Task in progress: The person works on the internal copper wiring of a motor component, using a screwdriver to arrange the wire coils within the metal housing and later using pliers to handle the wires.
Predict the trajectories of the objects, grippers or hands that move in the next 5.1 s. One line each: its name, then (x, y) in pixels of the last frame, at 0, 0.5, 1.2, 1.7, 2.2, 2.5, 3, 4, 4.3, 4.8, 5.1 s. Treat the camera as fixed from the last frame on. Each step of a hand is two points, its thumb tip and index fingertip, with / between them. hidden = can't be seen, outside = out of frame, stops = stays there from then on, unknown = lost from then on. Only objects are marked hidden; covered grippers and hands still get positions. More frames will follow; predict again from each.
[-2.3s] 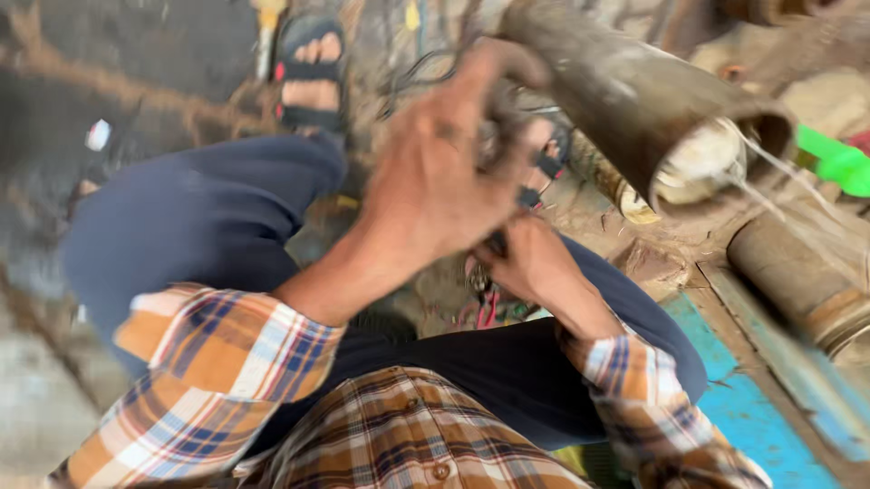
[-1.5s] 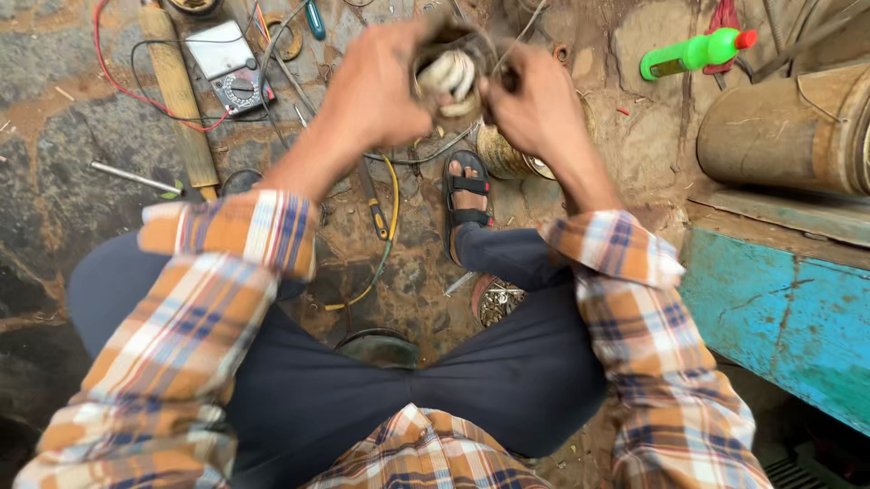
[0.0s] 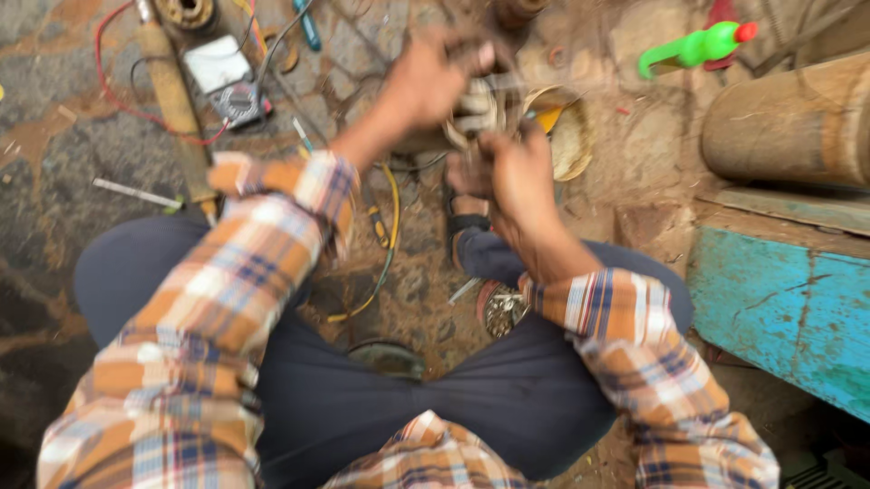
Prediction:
cylindrical metal motor housing with white wire coils: (473, 109) (405, 126) (453, 169) (421, 181) (438, 182) (431, 183) (429, 159) (412, 139) (411, 136) (410, 137) (421, 133)
left hand: (491, 52)/(491, 43) (373, 104)/(368, 84) (449, 125)/(455, 119) (402, 179)/(411, 127) (439, 158)/(429, 153) (446, 168)/(445, 155) (445, 151)/(434, 150) (441, 152)/(432, 151) (438, 153)/(426, 156) (438, 155)/(422, 159) (441, 151)/(430, 153)
right hand: (486, 141)/(483, 127) (441, 117)/(435, 75) (473, 186)/(483, 161) (440, 199)/(454, 154) (461, 129)/(460, 141) (443, 98)/(434, 114) (433, 236)/(447, 200) (426, 253)/(431, 215) (430, 254)/(427, 218) (416, 251)/(419, 221) (404, 250)/(407, 209)

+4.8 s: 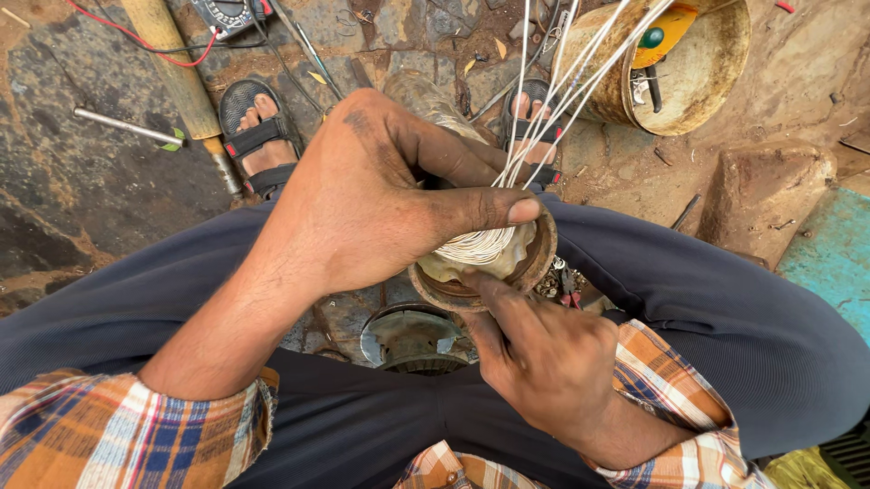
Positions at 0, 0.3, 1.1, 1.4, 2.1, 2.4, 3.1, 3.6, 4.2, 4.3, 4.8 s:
cylindrical metal motor housing with white wire coils: (473, 234) (483, 226) (487, 230) (490, 231) (503, 224) (502, 219) (486, 235) (485, 210) (489, 199) (493, 195) (472, 190)
left hand: (522, 212)/(491, 199) (528, 209)/(506, 192) (528, 206)/(501, 185) (519, 201)/(477, 199) (540, 181)/(508, 187) (538, 177)/(499, 196) (541, 222)/(520, 172) (451, 217)/(514, 143) (461, 240)/(526, 172) (468, 244)/(529, 165) (444, 266)/(397, 168)
right hand: (471, 312)/(478, 275) (454, 311)/(461, 259) (471, 297)/(459, 258) (478, 309)/(458, 259) (470, 305)/(454, 261) (471, 309)/(452, 257) (473, 310)/(462, 268) (500, 312)/(545, 277) (485, 285)/(480, 251) (487, 280)/(485, 249) (490, 282)/(477, 235)

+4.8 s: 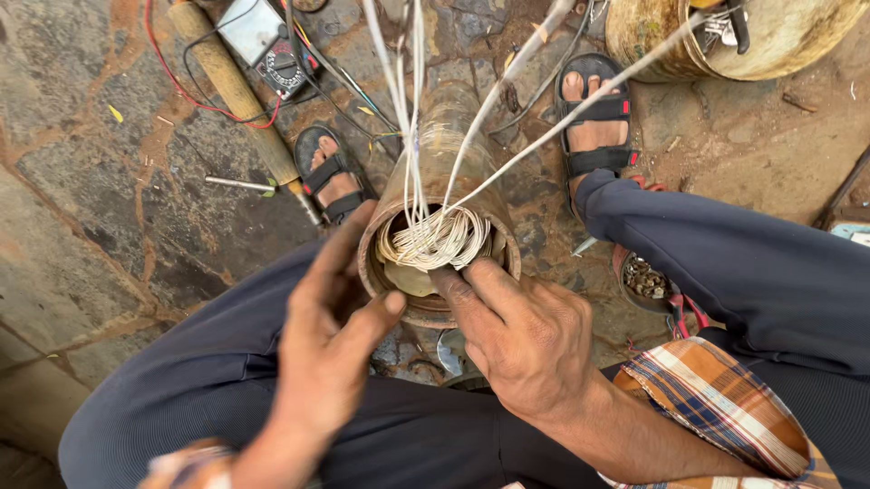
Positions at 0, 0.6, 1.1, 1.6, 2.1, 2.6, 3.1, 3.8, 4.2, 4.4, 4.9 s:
cylindrical metal motor housing with white wire coils: (439, 217) (427, 228) (429, 221) (448, 214) (455, 214) (445, 228) (410, 200) (462, 194) (462, 194) (462, 194) (502, 206)
screwdriver with green handle and yellow shaft: hidden hidden hidden hidden hidden hidden hidden outside outside outside (656, 410)
left hand: (401, 298)/(366, 205) (395, 294)/(370, 218) (400, 289)/(371, 207) (284, 295)/(317, 225) (282, 308)/(297, 202) (278, 314)/(291, 205) (258, 318)/(263, 208) (253, 261)/(240, 204) outside/(172, 412) (214, 423)/(298, 328) (323, 192)/(488, 184)
right hand: (467, 309)/(438, 265) (453, 340)/(440, 307) (456, 327)/(447, 300) (481, 315)/(443, 267) (479, 312)/(445, 262) (466, 326)/(436, 279) (460, 332)/(425, 276) outside (767, 178)/(795, 133) unknown

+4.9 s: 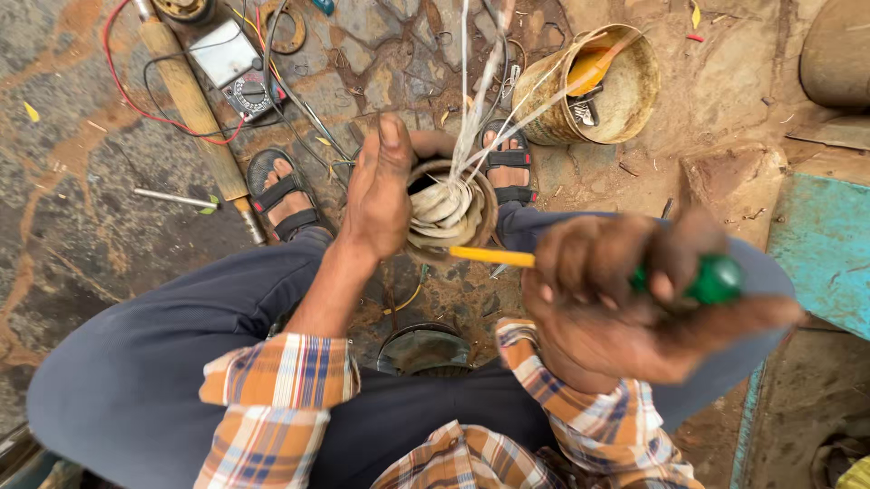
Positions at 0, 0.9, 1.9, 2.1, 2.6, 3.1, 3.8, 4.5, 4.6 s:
cylindrical metal motor housing with white wire coils: (446, 206) (443, 224) (413, 241) (405, 244) (402, 221) (420, 184) (413, 224) (410, 225) (406, 221)
screwdriver with green handle and yellow shaft: (578, 268) (500, 289) (492, 285) (498, 276) (533, 268) (543, 275) (505, 302) (500, 269) (497, 270)
left hand: (385, 124)/(461, 157) (440, 144)/(455, 154) (433, 167)/(431, 162) (431, 164)/(428, 164) (403, 186)/(423, 123) (399, 209)/(436, 140) (393, 214)/(423, 162) (405, 220)/(430, 175) (400, 228)/(431, 173)
right hand: (807, 324)/(656, 299) (526, 377)/(560, 374) (559, 337)/(562, 357) (567, 310)/(581, 335) (614, 306)/(615, 326) (614, 320)/(623, 327) (442, 300)/(450, 254) (433, 280)/(439, 253) (431, 282)/(437, 254)

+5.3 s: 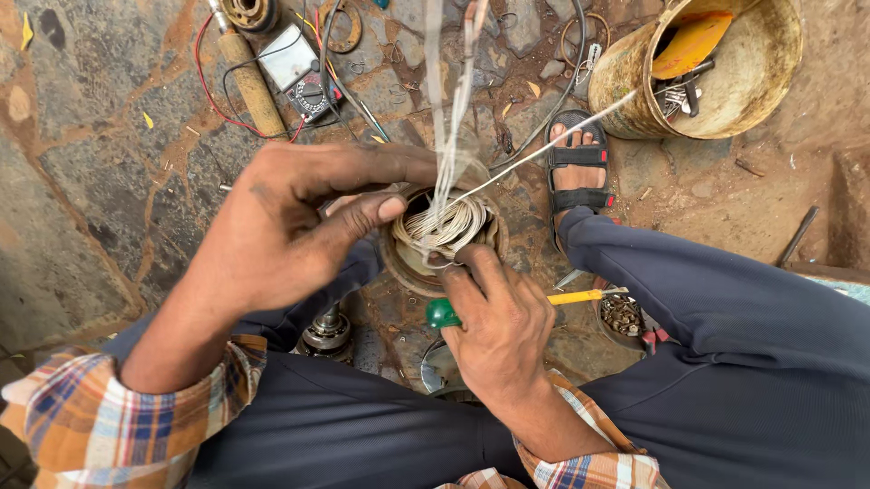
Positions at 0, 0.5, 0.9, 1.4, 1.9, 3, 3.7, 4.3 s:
cylindrical metal motor housing with white wire coils: (442, 231) (515, 138) (515, 138) (515, 138) (515, 138) (515, 138) (515, 138) (406, 243)
screwdriver with green handle and yellow shaft: (523, 303) (489, 470) (200, 411) (170, 268) (225, 183) (318, 266) outside (202, 374)
left hand: (400, 209)/(426, 162) outside/(376, 348) outside/(279, 341) (116, 305)/(188, 264) (120, 256)/(175, 231) (283, 217)/(316, 214) outside/(159, 484) (268, 401)/(225, 396)
right hand: (445, 300)/(448, 272) (361, 449)/(399, 355) (541, 360)/(566, 336) (465, 328)/(488, 295) outside (617, 344)/(653, 342) (470, 343)/(517, 279) (427, 301)/(460, 218)

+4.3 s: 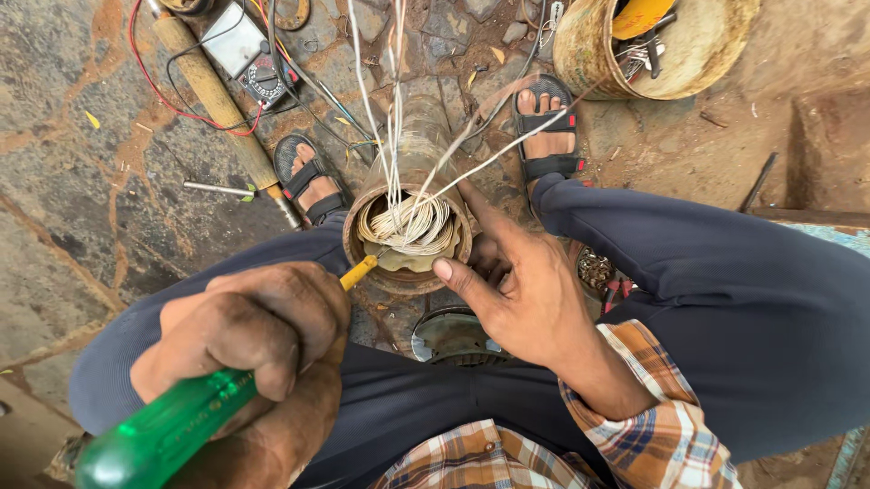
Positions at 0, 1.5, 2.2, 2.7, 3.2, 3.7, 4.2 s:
cylindrical metal motor housing with white wire coils: (408, 211) (415, 227) (407, 226) (404, 223) (397, 224) (397, 225) (412, 217)
screwdriver with green handle and yellow shaft: (258, 367) (335, 334) (361, 336) (320, 312) (274, 309) (310, 330) (299, 336)
left hand: (328, 385)/(280, 383) (387, 360)/(290, 404) (398, 362)/(332, 416) (361, 297)/(331, 323) (312, 350)/(271, 329) (276, 409)/(253, 393) (350, 383)/(255, 392)
right hand: (445, 268)/(468, 182) (456, 277)/(477, 194) (452, 287)/(472, 204) (449, 286)/(468, 203) (449, 284)/(468, 200) (450, 282)/(471, 198) (460, 277)/(480, 190)

